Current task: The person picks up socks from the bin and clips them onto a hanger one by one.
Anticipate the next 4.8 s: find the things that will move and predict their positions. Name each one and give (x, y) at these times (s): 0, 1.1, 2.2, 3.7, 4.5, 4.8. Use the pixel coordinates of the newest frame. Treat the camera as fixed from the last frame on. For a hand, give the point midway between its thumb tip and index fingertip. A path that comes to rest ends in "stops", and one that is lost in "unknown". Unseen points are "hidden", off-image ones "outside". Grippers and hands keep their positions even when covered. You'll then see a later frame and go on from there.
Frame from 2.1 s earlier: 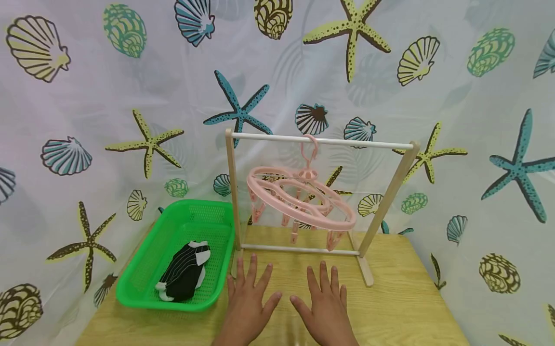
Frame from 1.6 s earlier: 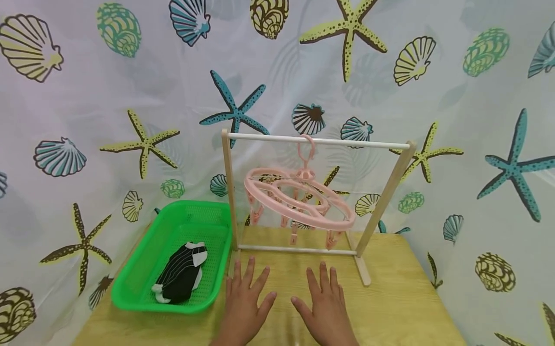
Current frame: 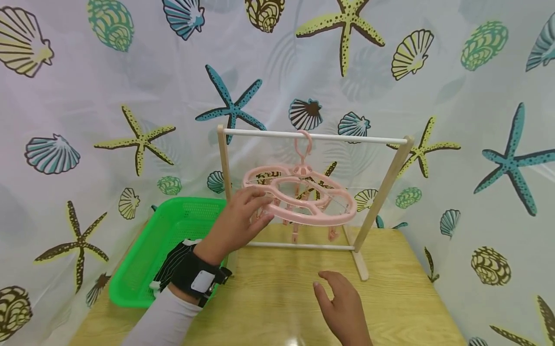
black sock with white stripes: (177, 259) (177, 259) (177, 259) hidden (192, 258) (192, 255)
left hand: (275, 206) (279, 220) (281, 222) unknown
right hand: (315, 273) (299, 234) (300, 243) stops

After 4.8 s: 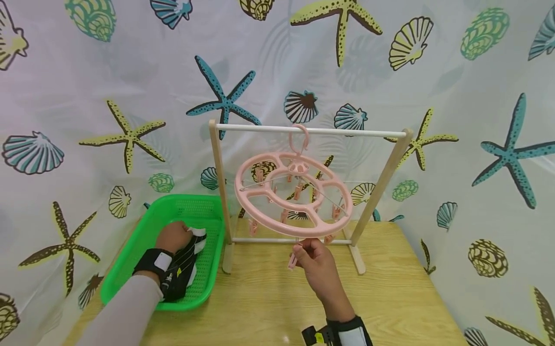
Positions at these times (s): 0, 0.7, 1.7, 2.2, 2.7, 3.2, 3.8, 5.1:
black sock with white stripes: (186, 254) (210, 240) (263, 288) (285, 288) (285, 284) (285, 284) (281, 282) (285, 277)
left hand: (193, 232) (213, 220) (266, 267) (288, 265) (290, 260) (288, 259) (277, 242) (284, 227)

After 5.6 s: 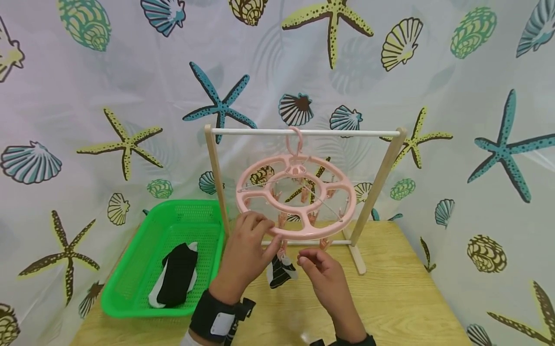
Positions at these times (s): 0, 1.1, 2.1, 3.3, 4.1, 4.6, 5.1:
black sock with white stripes: (281, 272) (271, 268) (268, 268) (260, 258) stops
left hand: (279, 229) (269, 227) (266, 227) (263, 221) (212, 218) (185, 248) unknown
right hand: (299, 251) (322, 235) (310, 245) (307, 252) stops

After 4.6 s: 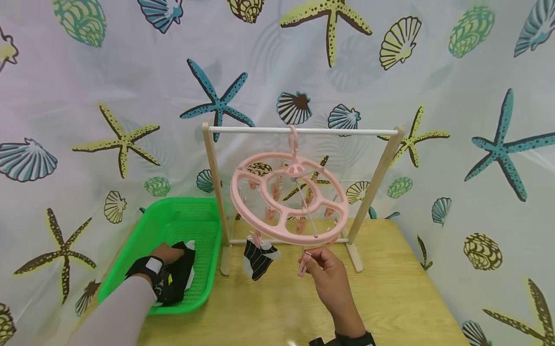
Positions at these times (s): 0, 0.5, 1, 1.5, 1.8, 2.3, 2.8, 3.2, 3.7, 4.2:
plain black sock: (180, 270) (182, 268) (184, 267) (189, 262) (192, 255) (215, 253) (225, 265) (230, 266) (263, 280) (271, 285)

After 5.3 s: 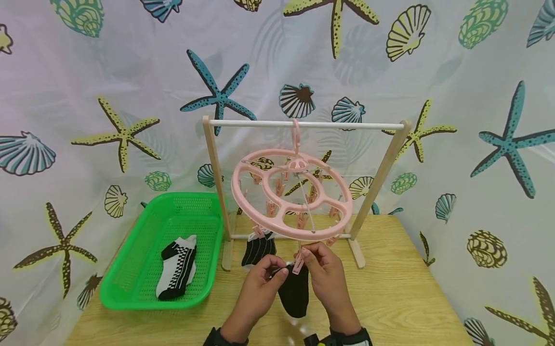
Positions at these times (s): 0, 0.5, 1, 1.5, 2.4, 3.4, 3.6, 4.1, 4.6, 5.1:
plain black sock: (294, 290) (294, 293) (294, 294) (295, 295) (289, 288) (297, 279) (295, 278) (297, 278) (292, 281) (290, 285)
plain white sock: hidden hidden hidden (280, 297) (267, 284) (188, 256) (177, 258) (201, 252) (184, 253) (184, 253)
left hand: (289, 263) (290, 261) (289, 262) (287, 265) (268, 267) (182, 227) (181, 228) (213, 223) (278, 219) (276, 218)
right hand: (301, 247) (300, 247) (299, 244) (301, 242) (303, 240) (307, 236) (306, 237) (307, 237) (302, 238) (299, 239)

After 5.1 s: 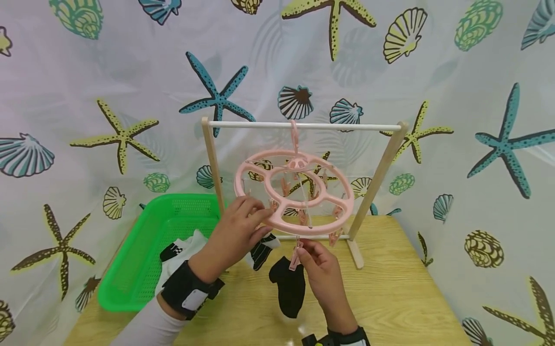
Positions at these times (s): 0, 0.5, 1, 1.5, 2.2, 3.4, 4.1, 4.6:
black sock with white stripes: (262, 252) (257, 252) (256, 252) (252, 252) (245, 252) (248, 240) stops
plain black sock: (289, 285) (293, 281) (289, 276) (286, 272) (277, 267) (266, 268) stops
left hand: (275, 219) (269, 223) (265, 226) (262, 224) (258, 223) (253, 217) (232, 208) (201, 223)
right hand: (298, 240) (295, 240) (296, 243) (334, 240) (318, 234) (317, 254) (309, 254) (306, 254)

